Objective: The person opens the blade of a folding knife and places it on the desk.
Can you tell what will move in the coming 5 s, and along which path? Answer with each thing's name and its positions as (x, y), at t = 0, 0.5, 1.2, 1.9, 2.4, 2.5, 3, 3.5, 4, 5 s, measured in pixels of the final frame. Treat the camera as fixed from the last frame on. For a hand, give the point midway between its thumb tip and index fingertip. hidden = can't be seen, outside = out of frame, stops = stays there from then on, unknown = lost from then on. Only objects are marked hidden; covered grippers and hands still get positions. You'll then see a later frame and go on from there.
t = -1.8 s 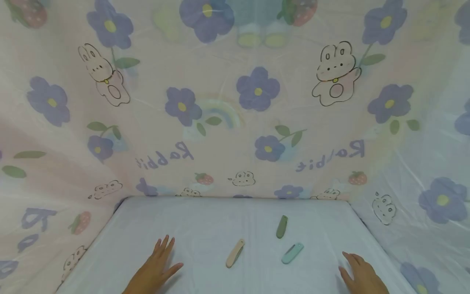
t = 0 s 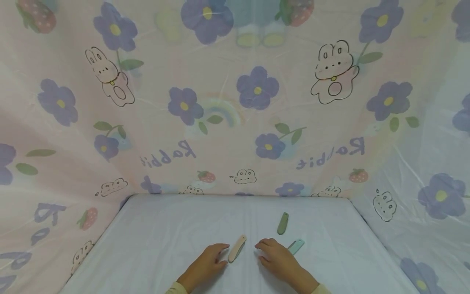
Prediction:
peach folding knife: (237, 249) (237, 248) (238, 249) (240, 249) (238, 251) (238, 250) (241, 255) (241, 255) (243, 258) (242, 263)
left hand: (230, 258) (236, 258) (239, 254) (238, 252) (239, 252) (239, 252) (243, 248) (242, 245) (245, 244) (247, 249)
right hand: (260, 255) (244, 257) (241, 256) (242, 256) (241, 254) (241, 254) (243, 251) (248, 250) (249, 254) (250, 260)

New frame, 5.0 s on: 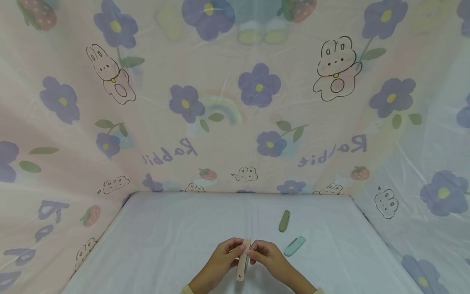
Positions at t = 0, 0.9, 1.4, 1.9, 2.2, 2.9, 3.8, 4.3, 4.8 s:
peach folding knife: (244, 260) (245, 262) (246, 264) (247, 264) (247, 264) (244, 264) (242, 256) (241, 251) (240, 246)
left hand: (249, 246) (249, 250) (250, 252) (250, 251) (248, 251) (244, 248) (236, 241) (232, 238) (229, 235)
right hand: (252, 257) (253, 254) (253, 255) (255, 256) (256, 255) (260, 255) (265, 248) (266, 245) (268, 242)

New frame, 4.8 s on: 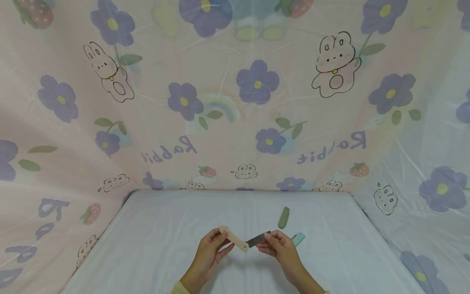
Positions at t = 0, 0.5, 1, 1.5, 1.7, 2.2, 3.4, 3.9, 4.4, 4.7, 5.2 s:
peach folding knife: (239, 243) (239, 241) (240, 239) (241, 237) (241, 235) (243, 234) (242, 225) (239, 220) (238, 215) stops
left hand: (229, 232) (227, 230) (226, 230) (227, 228) (227, 228) (225, 229) (223, 224) (221, 221) (221, 217) stops
right hand: (267, 239) (268, 237) (268, 236) (269, 235) (269, 236) (269, 237) (267, 229) (263, 221) (258, 217) stops

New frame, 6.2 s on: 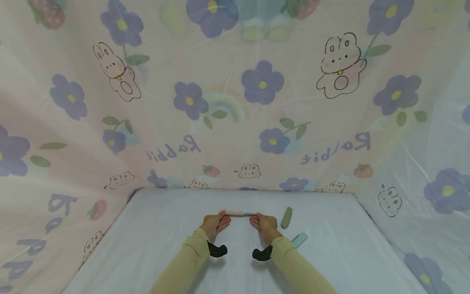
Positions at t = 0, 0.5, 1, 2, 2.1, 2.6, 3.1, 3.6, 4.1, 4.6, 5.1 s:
light blue folding knife: (299, 240) (299, 240) (299, 240) (299, 240) (299, 240) (299, 240) (299, 240) (293, 241) (289, 240) (280, 240) (280, 240)
left hand: (227, 215) (227, 215) (229, 216) (264, 232) (268, 236) (282, 246) (285, 247) (286, 248) (280, 243) (273, 237) (273, 233)
right hand: (260, 216) (259, 216) (258, 215) (283, 214) (289, 215) (309, 221) (308, 229) (305, 232) (300, 235) (293, 238) (288, 241)

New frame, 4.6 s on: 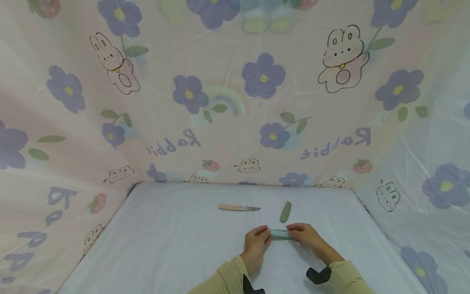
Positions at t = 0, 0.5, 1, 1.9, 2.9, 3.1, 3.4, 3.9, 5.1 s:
light blue folding knife: (280, 234) (280, 235) (276, 239) (267, 244) (266, 242) (266, 243) (267, 244) stops
left hand: (272, 231) (272, 228) (270, 224) (265, 227) (268, 235) (267, 235) (268, 237) stops
right hand: (291, 232) (287, 235) (280, 237) (272, 243) stops

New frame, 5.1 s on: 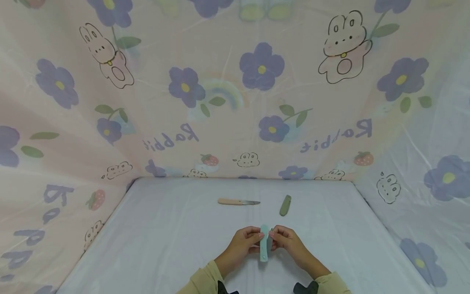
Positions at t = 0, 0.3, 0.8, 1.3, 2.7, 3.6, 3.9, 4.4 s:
light blue folding knife: (264, 243) (262, 241) (258, 241) (257, 241) (249, 234) (243, 227) stops
left hand: (267, 234) (261, 232) (258, 231) (257, 232) (241, 225) (232, 220) (229, 219) (226, 218)
right hand: (273, 238) (273, 234) (270, 231) (271, 235) (271, 230) (268, 228) stops

